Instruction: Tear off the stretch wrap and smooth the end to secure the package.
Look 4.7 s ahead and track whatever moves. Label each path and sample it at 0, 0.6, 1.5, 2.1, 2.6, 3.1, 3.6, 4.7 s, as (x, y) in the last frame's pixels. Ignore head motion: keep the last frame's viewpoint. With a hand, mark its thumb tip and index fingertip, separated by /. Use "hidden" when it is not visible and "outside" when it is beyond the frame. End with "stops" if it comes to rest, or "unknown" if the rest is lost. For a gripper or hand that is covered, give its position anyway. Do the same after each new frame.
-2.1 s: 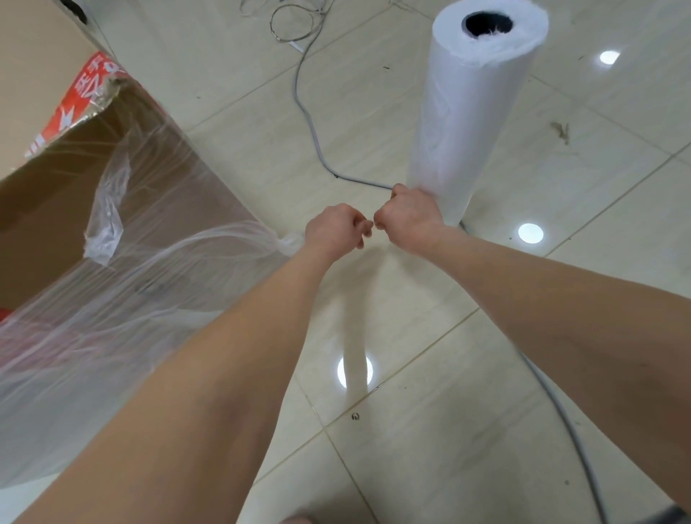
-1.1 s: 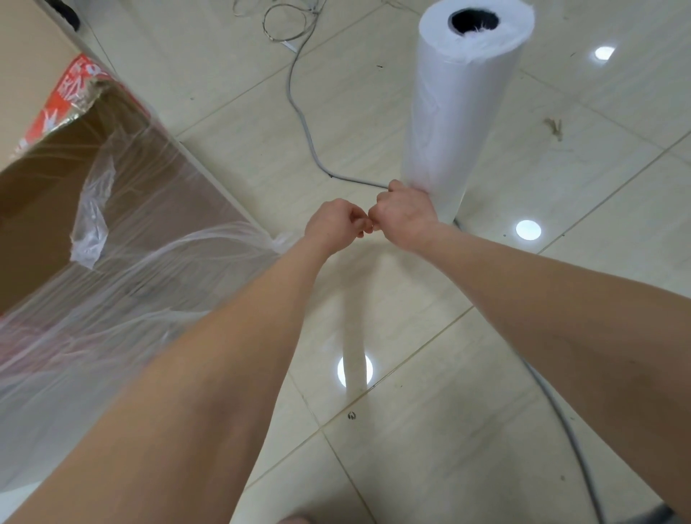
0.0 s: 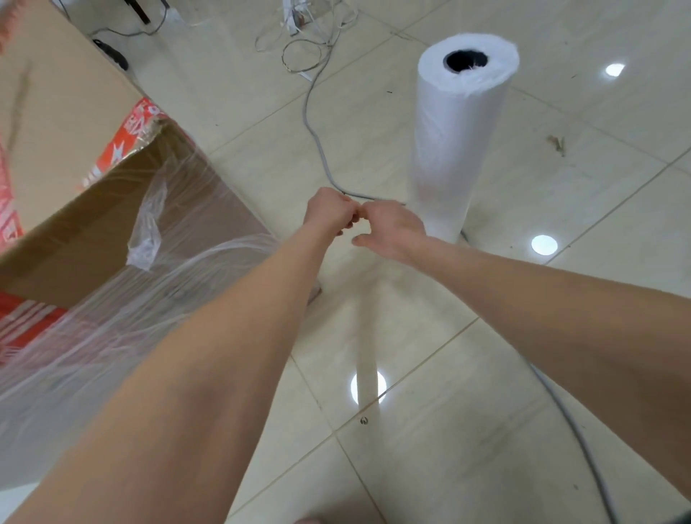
white stretch wrap roll: (456, 138) (456, 138) (456, 138) (435, 150) (457, 171) (436, 52) (420, 41) (428, 71)
clear stretch film end: (279, 244) (291, 249) (298, 247) (298, 247) (298, 247) (298, 247) (298, 247) (308, 244)
left hand: (356, 213)/(359, 217) (322, 232)/(300, 215) (265, 130)/(270, 134) (356, 54)/(354, 80) (414, 58)/(422, 90) outside outside (261, 186)/(254, 183)
right hand: (355, 238)/(361, 214) (330, 212)/(328, 208) (326, 162)/(325, 149) (445, 9)/outside (467, 64)/(454, 72) outside outside (294, 239)/(278, 234)

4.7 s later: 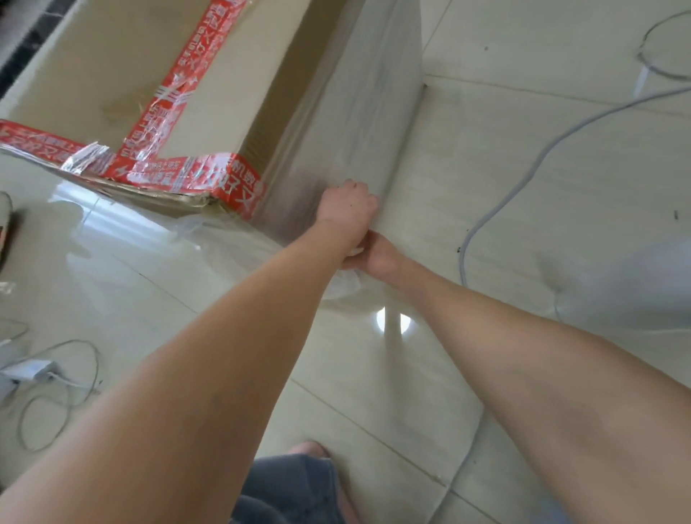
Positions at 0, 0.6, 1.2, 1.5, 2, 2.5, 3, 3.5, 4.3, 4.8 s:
clear stretch film end: (343, 276) (338, 255) (334, 247) (329, 234) (343, 228) (345, 222) (343, 223) (353, 226) (357, 237) (348, 269)
left hand: (356, 209)/(363, 196) (342, 192)/(348, 180) (349, 203)/(335, 203) (348, 172)/(337, 163) (353, 155)/(353, 163) (330, 168)/(333, 165) (328, 144)/(333, 144) (336, 155)/(344, 154) (331, 217)/(343, 162) (339, 210)/(347, 157)
right hand: (332, 266)/(342, 242) (355, 212)/(355, 221) (335, 224)/(332, 212) (322, 227)/(318, 225) (316, 212)/(313, 205) (337, 213)/(342, 208) (332, 241)/(339, 241) (382, 235)/(383, 231) (386, 228)/(387, 225) (328, 276)/(338, 281)

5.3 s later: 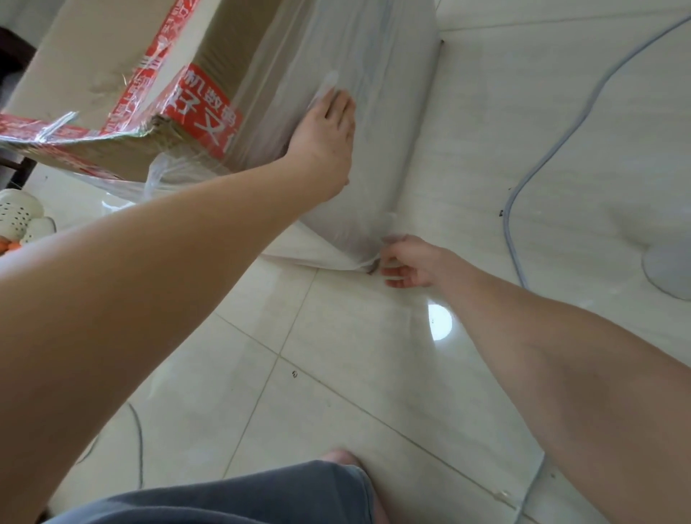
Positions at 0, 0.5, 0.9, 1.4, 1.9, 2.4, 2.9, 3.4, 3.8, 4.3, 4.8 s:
clear stretch film end: (362, 221) (362, 207) (344, 194) (329, 203) stops
left hand: (352, 169)/(355, 105) (356, 161)/(360, 104) (350, 155)/(353, 98) (362, 149)/(367, 86) (359, 171)/(368, 135) (355, 136)/(356, 83) (355, 132)/(357, 83) (345, 164)/(352, 110) (344, 172)/(352, 114) stops
right hand: (377, 261)/(376, 248) (382, 198)/(404, 186) (355, 198)/(374, 197) (389, 190)/(412, 187) (359, 176)/(375, 173) (365, 149)/(386, 147) (360, 148)/(379, 144) (345, 180)/(368, 175) (345, 181)/(370, 177) (353, 187)/(377, 185) (358, 199)/(376, 199)

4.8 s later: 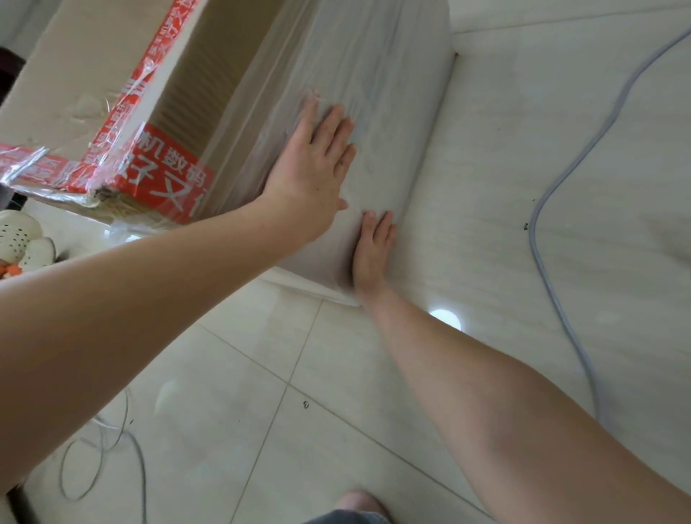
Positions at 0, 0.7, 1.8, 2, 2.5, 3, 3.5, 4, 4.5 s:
left hand: (353, 194)/(363, 131) (361, 131)/(370, 76) (349, 198)/(358, 133) (351, 200)/(360, 135) (347, 193)/(356, 131) (352, 193)/(361, 128) (355, 173)/(359, 117) (350, 192)/(357, 140) (354, 172)/(355, 112)
right hand: (369, 215)/(388, 213) (391, 192)/(415, 197) (367, 210)/(385, 211) (372, 213)/(388, 215) (353, 197)/(375, 191) (370, 209)/(386, 210) (390, 191)/(404, 191) (344, 190)/(366, 175) (371, 196)/(387, 194)

